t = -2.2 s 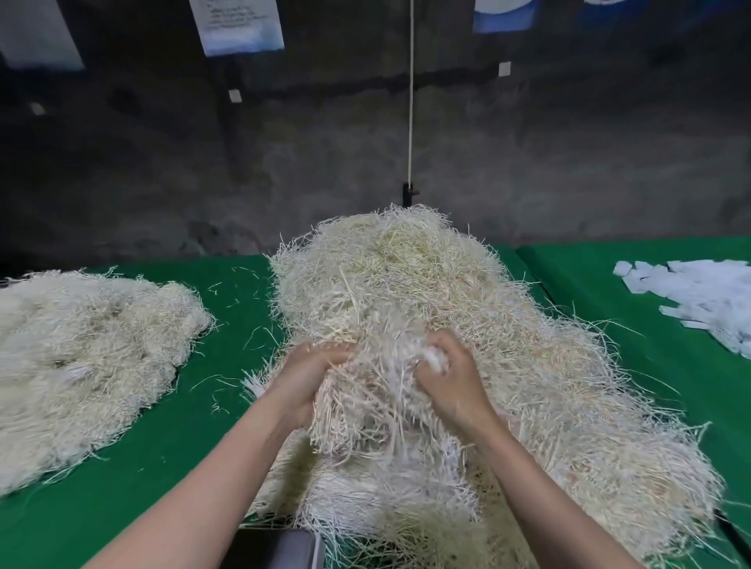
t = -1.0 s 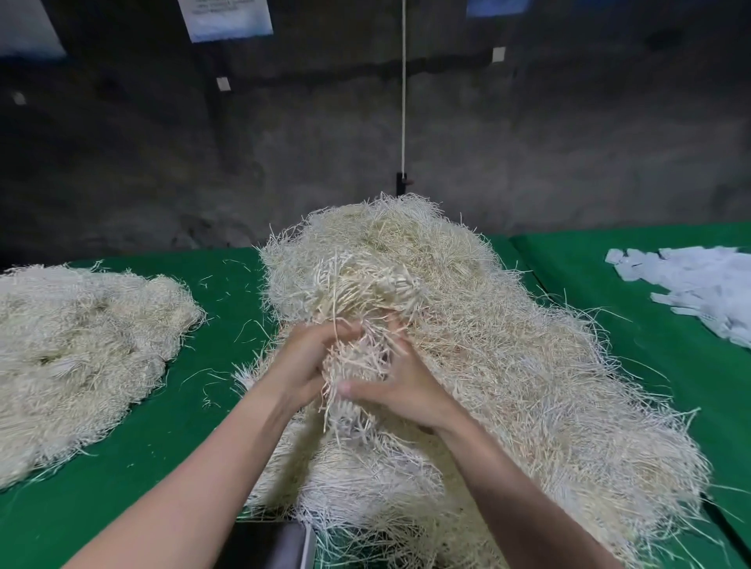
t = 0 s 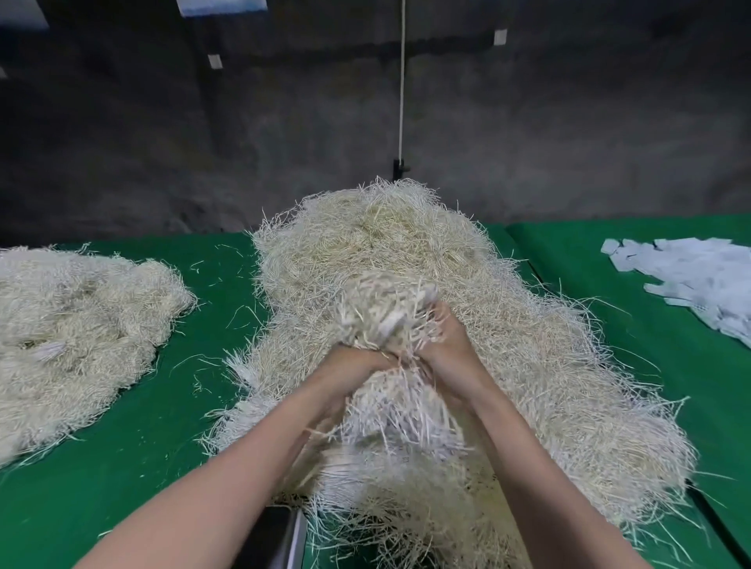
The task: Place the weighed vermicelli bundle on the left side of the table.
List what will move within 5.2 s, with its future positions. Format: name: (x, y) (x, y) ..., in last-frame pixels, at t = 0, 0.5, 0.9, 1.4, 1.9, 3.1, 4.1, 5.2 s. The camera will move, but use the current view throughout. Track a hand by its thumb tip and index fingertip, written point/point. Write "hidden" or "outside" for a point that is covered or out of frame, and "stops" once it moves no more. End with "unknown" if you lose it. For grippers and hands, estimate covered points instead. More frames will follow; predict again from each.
pale vermicelli bundle: (390, 346) (333, 329) (330, 338) (369, 349) (356, 354) (337, 323) (354, 292) (322, 264)
left hand: (404, 364)/(399, 357) (332, 306)/(327, 302) (324, 316)/(326, 304) (368, 366)/(357, 346) (341, 354)/(316, 339) (350, 309)/(349, 301) (342, 305)/(337, 295) (304, 281)/(296, 281)
right hand: (397, 356)/(406, 299) (426, 410)/(425, 379) (390, 360)/(409, 284) (408, 354)/(390, 308) (434, 398)/(439, 341) (346, 392)/(360, 316) (369, 366)/(410, 273) (417, 375)/(427, 336)

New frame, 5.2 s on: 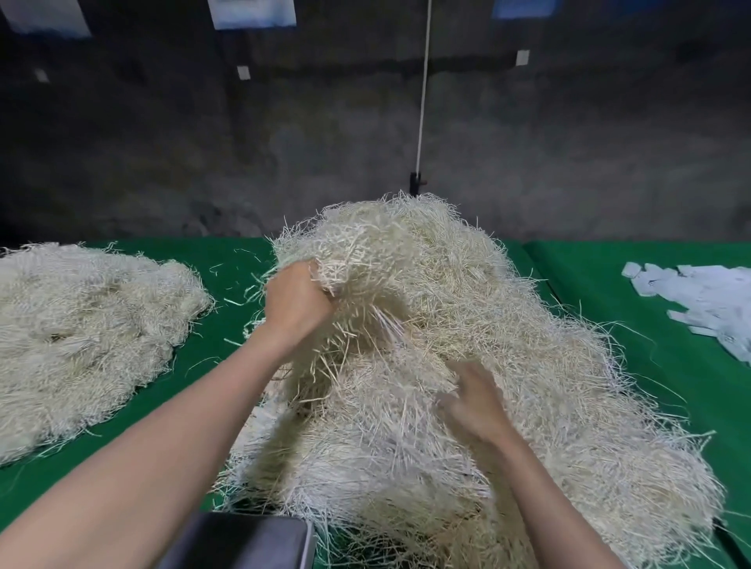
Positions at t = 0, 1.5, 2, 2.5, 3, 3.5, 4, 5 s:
pale vermicelli bundle: (346, 276) (358, 272) (263, 296) (238, 430) (81, 538) (186, 566) outside outside
left hand: (327, 291)/(321, 291) (327, 281)/(331, 252) (278, 249)/(288, 237) (132, 372)/(155, 344) (141, 456)/(144, 421) (168, 504)/(197, 484) outside/(165, 512) (40, 546)/(56, 502)
right hand: (435, 393)/(445, 353) (439, 397)/(445, 352) (248, 277)/(251, 277) (282, 366)/(266, 388) (47, 533)/(152, 425) (206, 550)/(245, 501) outside/(228, 529) outside/(198, 485)

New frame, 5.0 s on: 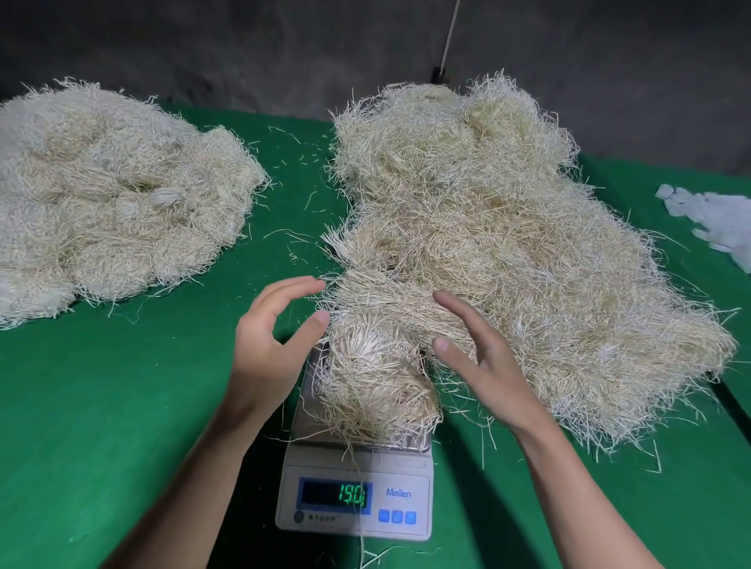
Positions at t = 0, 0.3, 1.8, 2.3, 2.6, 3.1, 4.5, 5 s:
pale vermicelli bundle: (373, 385) (373, 385) (414, 292) (469, 244) (456, 217) (417, 254) hidden hidden
left hand: (325, 313)/(331, 284) (330, 315)/(336, 292) (421, 298)/(384, 236) (471, 243)/(424, 216) (414, 230)/(376, 201) (442, 241)/(391, 234) unknown
right hand: (436, 340)/(429, 287) (434, 343)/(428, 297) (412, 307)/(410, 291) (522, 218)/(510, 219) (555, 208)/(552, 204) (515, 243)/(536, 203) (521, 237)/(532, 210) unknown

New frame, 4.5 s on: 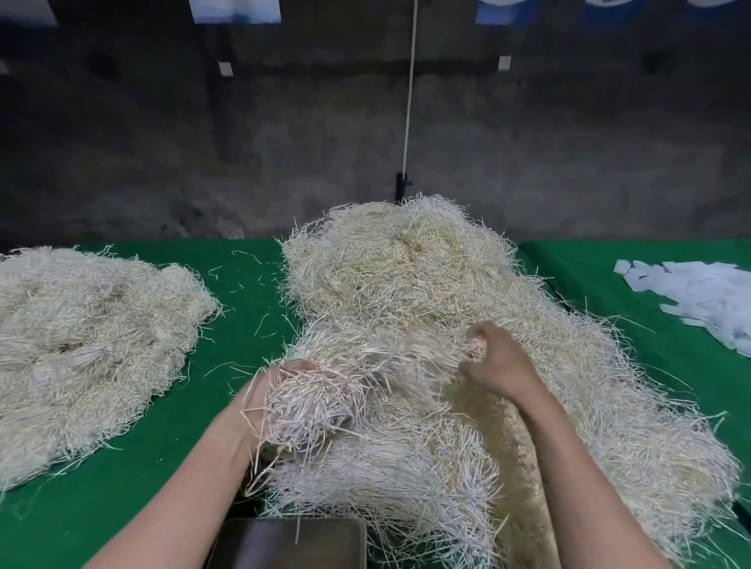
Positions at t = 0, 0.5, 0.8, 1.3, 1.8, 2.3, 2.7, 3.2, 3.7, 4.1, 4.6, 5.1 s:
pale vermicelli bundle: hidden hidden hidden (370, 364) (334, 344) (331, 295) (302, 371) (261, 484) outside outside stops

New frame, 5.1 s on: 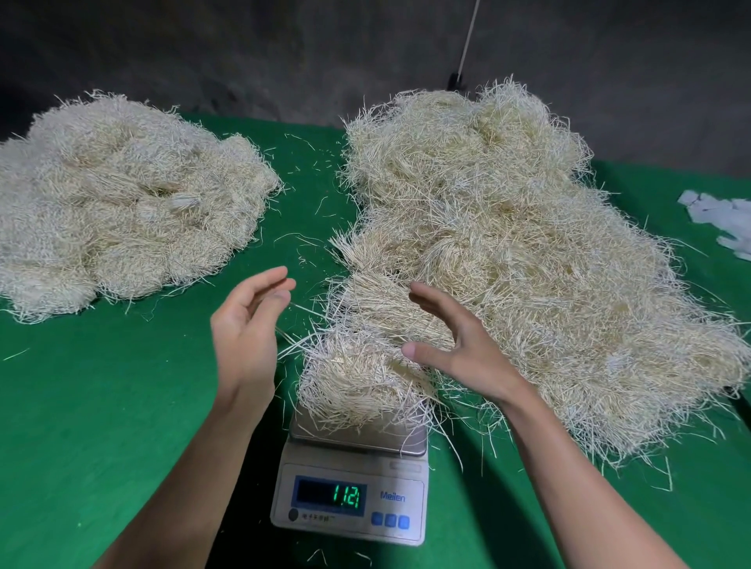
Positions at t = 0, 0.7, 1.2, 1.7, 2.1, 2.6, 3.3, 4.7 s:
pale vermicelli bundle: (361, 382) (363, 390) (367, 292) (432, 304) (453, 280) (421, 263) (435, 273) (432, 273)
left hand: (283, 292)/(289, 267) (363, 354)/(369, 347) (367, 236)/(371, 248) (410, 235)/(424, 250) (424, 242)/(420, 231) (401, 220)/(408, 250) (408, 219)/(405, 221) (412, 235)/(403, 243)
right hand: (395, 349)/(405, 281) (357, 414)/(359, 323) (338, 303)/(378, 223) (401, 226)/(426, 184) (474, 206)/(460, 231) (410, 260)/(411, 254) (430, 232)/(417, 231) (448, 224)/(453, 198)

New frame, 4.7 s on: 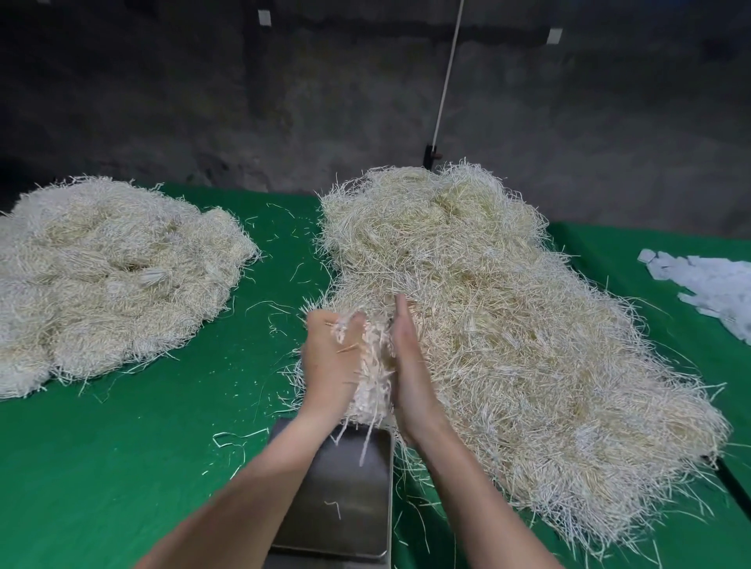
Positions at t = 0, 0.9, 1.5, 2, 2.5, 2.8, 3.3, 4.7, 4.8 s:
pale vermicelli bundle: (370, 364) (393, 371) (379, 381) (376, 352) (386, 361) (383, 369) (389, 370) (363, 353) (378, 377)
left hand: (363, 315)/(354, 323) (374, 319)/(379, 357) (390, 350)/(381, 349) (360, 313)/(376, 332) (368, 304)/(348, 317) (368, 307)/(362, 310) (358, 324)/(377, 354) (351, 329)/(353, 343) (352, 330)/(355, 358)
right hand: (385, 313)/(397, 282) (408, 334)/(395, 352) (388, 308)/(374, 289) (375, 328)/(368, 351) (408, 312)/(409, 307) (403, 298)/(389, 305) (410, 314)/(394, 344) (360, 352)/(365, 357) (385, 330)/(377, 345)

